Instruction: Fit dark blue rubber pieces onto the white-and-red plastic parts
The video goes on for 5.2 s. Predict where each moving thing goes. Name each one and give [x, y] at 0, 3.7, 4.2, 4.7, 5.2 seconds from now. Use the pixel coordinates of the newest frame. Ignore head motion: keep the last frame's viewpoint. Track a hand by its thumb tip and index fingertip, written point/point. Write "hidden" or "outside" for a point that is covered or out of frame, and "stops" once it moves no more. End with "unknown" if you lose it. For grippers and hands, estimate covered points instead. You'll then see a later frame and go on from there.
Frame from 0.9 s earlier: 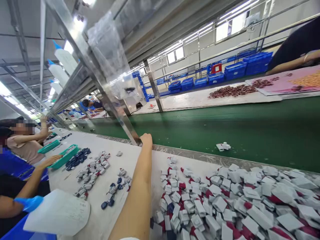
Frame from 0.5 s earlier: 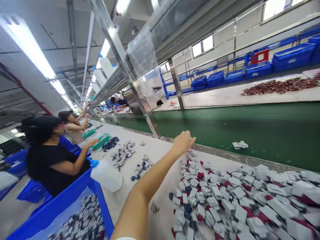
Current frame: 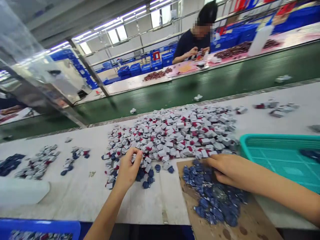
white-and-red plastic part: hidden [147, 144] [152, 164] [162, 180] [179, 194]
left hand: [140, 150]/[139, 157] [152, 147]/[141, 141] [151, 167]/[150, 160] [168, 182]/[164, 178] [184, 198]/[179, 195]
right hand: [220, 170]/[210, 169] [275, 168]/[283, 173] unknown

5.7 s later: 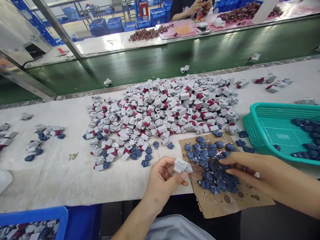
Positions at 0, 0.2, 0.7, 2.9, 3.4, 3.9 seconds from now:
white-and-red plastic part: [182, 167] [192, 174] [196, 179] hidden hidden hidden
white-and-red plastic part: hidden hidden hidden [95, 104] [173, 128] [197, 161]
dark blue rubber piece: hidden [219, 172] [211, 180] hidden hidden hidden
left hand: [190, 172]/[181, 168] [203, 181]/[191, 174] [213, 196]/[194, 180] [102, 94]/[102, 94] [193, 133]/[162, 116] [205, 166]/[196, 148]
right hand: [225, 167]/[221, 168] [221, 174]/[217, 166] [212, 182]/[207, 181] outside/[298, 138] outside/[301, 129] unknown

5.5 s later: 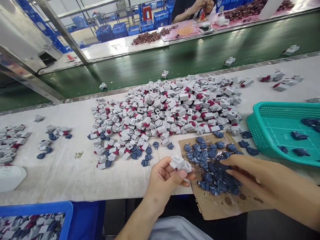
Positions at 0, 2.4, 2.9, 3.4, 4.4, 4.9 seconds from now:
white-and-red plastic part: hidden hidden hidden hidden [179, 149] [184, 167]
left hand: [192, 169]/[186, 166] [112, 79]/[109, 77] [146, 86]/[146, 82] unknown

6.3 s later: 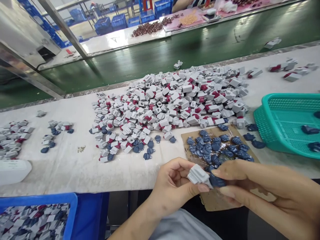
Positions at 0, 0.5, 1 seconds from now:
white-and-red plastic part: [199, 176] [199, 173] [195, 186]
left hand: [223, 202]/[200, 173] [221, 192]/[197, 173] [206, 186]/[207, 180]
right hand: [222, 184]/[216, 188] [215, 184]/[215, 194] [188, 144]/[169, 170]

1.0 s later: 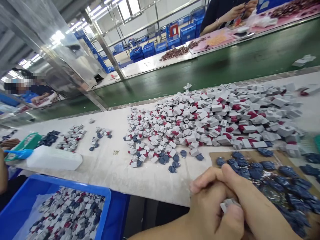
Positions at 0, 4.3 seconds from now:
left hand: [243, 210]/[245, 205] [232, 208]/[215, 190]
right hand: [221, 161]/[199, 185] [230, 203]/[227, 204]

